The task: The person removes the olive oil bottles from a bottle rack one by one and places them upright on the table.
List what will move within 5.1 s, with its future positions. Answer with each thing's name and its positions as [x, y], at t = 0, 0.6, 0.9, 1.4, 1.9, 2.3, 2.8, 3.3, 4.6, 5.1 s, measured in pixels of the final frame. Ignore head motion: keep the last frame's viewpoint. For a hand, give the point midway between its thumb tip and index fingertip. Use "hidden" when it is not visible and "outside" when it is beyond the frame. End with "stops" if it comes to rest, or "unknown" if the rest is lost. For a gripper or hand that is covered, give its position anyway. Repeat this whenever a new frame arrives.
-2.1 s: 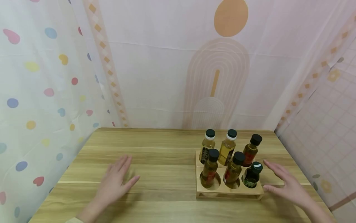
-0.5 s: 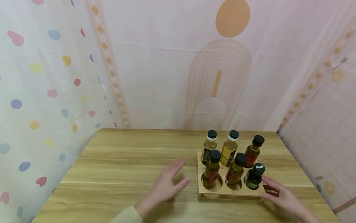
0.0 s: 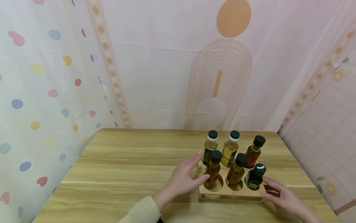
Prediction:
olive oil bottle with red label and black cap: [212, 170] [212, 170] [212, 170] [212, 166] [189, 152] [170, 149] [151, 144] [144, 143] [135, 142] [134, 142]
left hand: [198, 163] [208, 159] [209, 157] [208, 151] [182, 137] [163, 135] [143, 130] [134, 129] [124, 129] [120, 136]

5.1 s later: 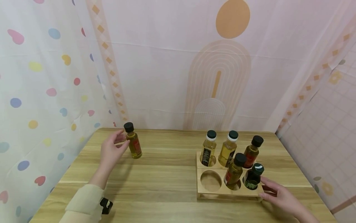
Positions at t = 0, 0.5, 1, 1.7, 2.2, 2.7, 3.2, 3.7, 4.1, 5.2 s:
left hand: [119, 136] [129, 144] [150, 156] [179, 167] [193, 170] [207, 169] [219, 168] [230, 163] [232, 162] [236, 153]

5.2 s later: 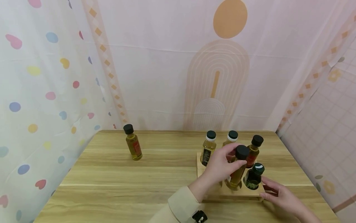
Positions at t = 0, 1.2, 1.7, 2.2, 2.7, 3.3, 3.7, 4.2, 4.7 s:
olive oil bottle with red label and black cap: [238, 168] [185, 151] [165, 153] [145, 153] [130, 155] [127, 155] stops
left hand: [236, 154] [178, 136] [158, 139] [137, 139] [121, 141] [118, 142] [116, 141] [116, 141] [109, 146]

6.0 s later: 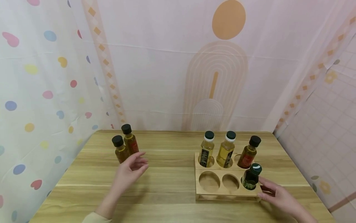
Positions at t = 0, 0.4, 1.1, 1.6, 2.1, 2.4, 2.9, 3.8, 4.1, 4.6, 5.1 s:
small dark green olive oil bottle: [251, 177] [251, 177] [251, 177] [251, 177] [251, 177] [251, 177] [251, 177] [253, 177] [252, 176] [251, 170] [235, 171]
left hand: [140, 159] [156, 163] [190, 168] [215, 174] [227, 172] [234, 173] [244, 169] [248, 168] [249, 167] [248, 160] [231, 159]

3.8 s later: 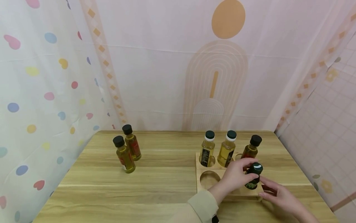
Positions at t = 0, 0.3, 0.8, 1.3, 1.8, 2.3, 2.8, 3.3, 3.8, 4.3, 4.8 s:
small dark green olive oil bottle: [254, 177] [253, 176] [252, 169] [236, 170] [214, 165] [191, 160] [173, 163] [155, 164] [137, 169] [125, 170] [119, 172]
left hand: [249, 167] [250, 166] [249, 159] [232, 159] [208, 154] [184, 149] [166, 151] [147, 153] [129, 157] [116, 159] [110, 160]

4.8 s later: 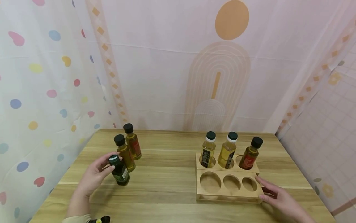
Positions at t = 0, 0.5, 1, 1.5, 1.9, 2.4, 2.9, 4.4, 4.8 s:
left hand: [110, 158] [109, 159] [107, 155] [115, 146] [126, 144] [144, 146] [166, 148] [204, 135] [203, 136]

